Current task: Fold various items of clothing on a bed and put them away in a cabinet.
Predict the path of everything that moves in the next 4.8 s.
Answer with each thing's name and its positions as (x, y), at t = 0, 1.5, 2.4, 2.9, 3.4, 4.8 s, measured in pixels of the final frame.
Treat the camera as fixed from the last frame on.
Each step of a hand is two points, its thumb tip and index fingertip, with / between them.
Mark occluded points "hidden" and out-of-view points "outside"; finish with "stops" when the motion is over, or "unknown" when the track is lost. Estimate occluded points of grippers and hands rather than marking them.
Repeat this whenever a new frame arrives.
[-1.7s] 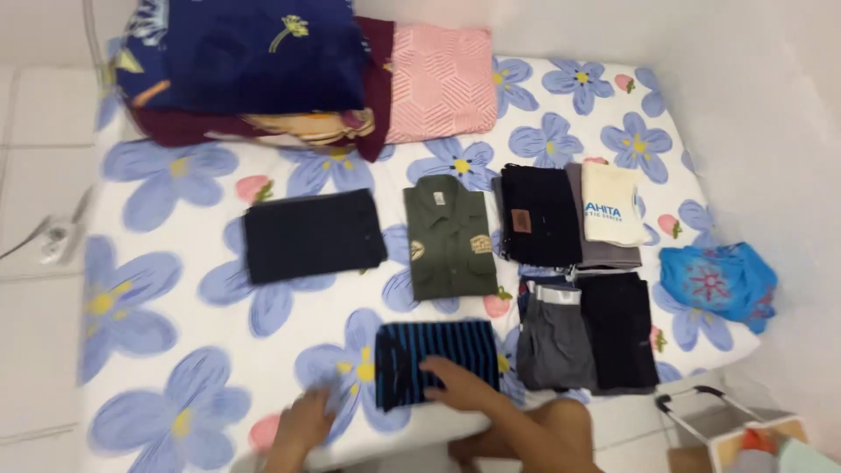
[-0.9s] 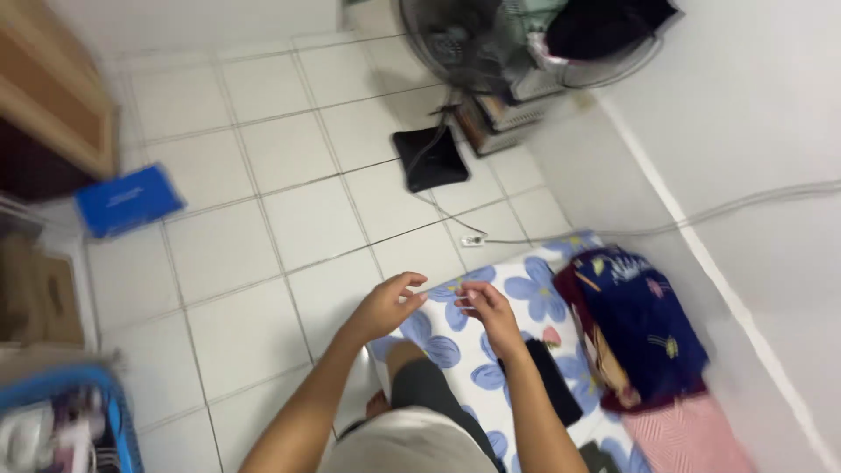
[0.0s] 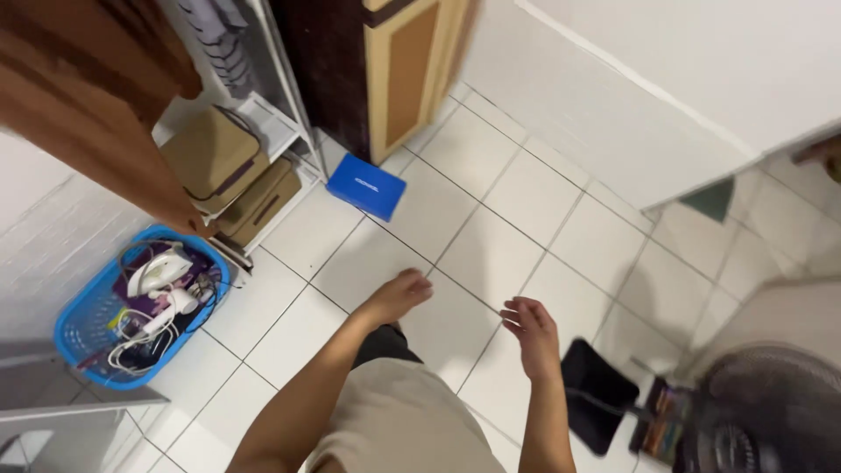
left hand: (430, 294)/(428, 291) outside outside outside outside outside
right hand: (524, 308)/(514, 303) outside outside outside outside outside

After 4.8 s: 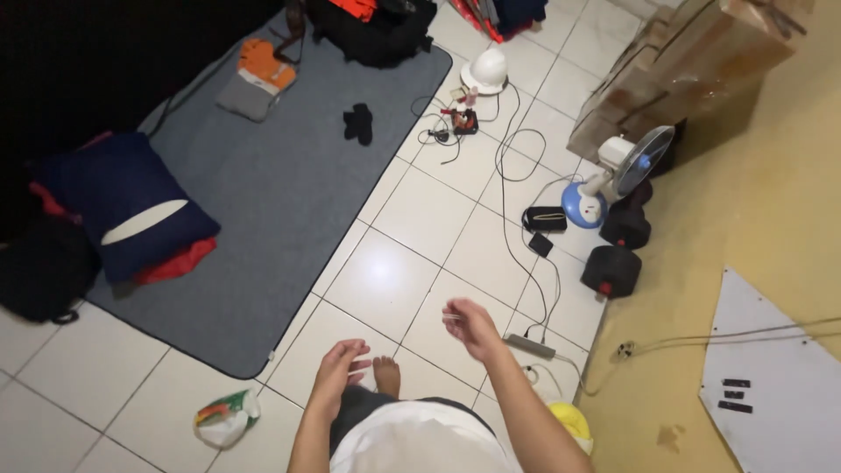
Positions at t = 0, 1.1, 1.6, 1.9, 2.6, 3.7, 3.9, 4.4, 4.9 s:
left hand: (354, 343)/(362, 344) (392, 44)/(395, 50) outside outside outside outside outside outside outside
right hand: (457, 303)/(450, 305) (477, 75)/(473, 77) outside outside outside outside outside outside outside

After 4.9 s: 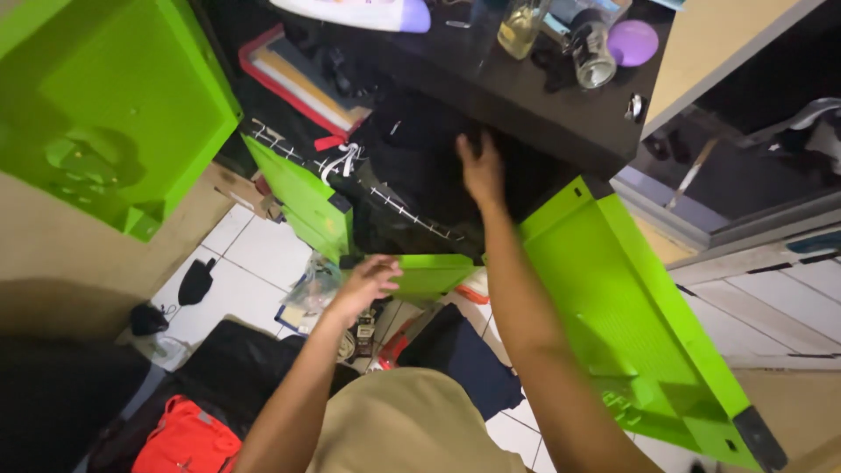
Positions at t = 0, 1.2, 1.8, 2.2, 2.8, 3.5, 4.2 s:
black cap: hidden hidden hidden hidden (377, 196) (282, 215) (249, 328)
stack of folded black clothes: (420, 151) (423, 154) (408, 149) (420, 147) (417, 151) (408, 149) (444, 160)
left hand: (389, 271)/(394, 261) (396, 268)/(397, 261) (413, 234)/(417, 231) (425, 196)/(428, 188) (403, 190)/(377, 185) (234, 224)/(252, 206) (57, 442)/(75, 394)
right hand: (458, 139)/(482, 127) (455, 137)/(473, 119) (440, 168)/(457, 123) (452, 147)/(471, 120) (446, 161)/(476, 130) (440, 179)/(461, 141) (241, 388)/(232, 357)

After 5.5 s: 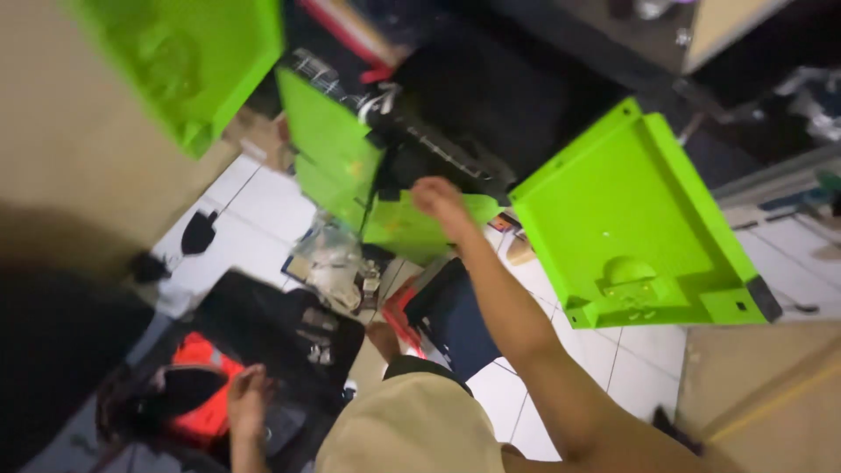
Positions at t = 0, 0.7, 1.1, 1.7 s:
left hand: (258, 366)/(258, 364) (449, 131)/(438, 127) (455, 83)/(442, 90) (468, 117)/(488, 115)
right hand: (418, 194)/(416, 190) (519, 144)/(507, 148) (523, 126)/(508, 122) (528, 120)/(510, 111)

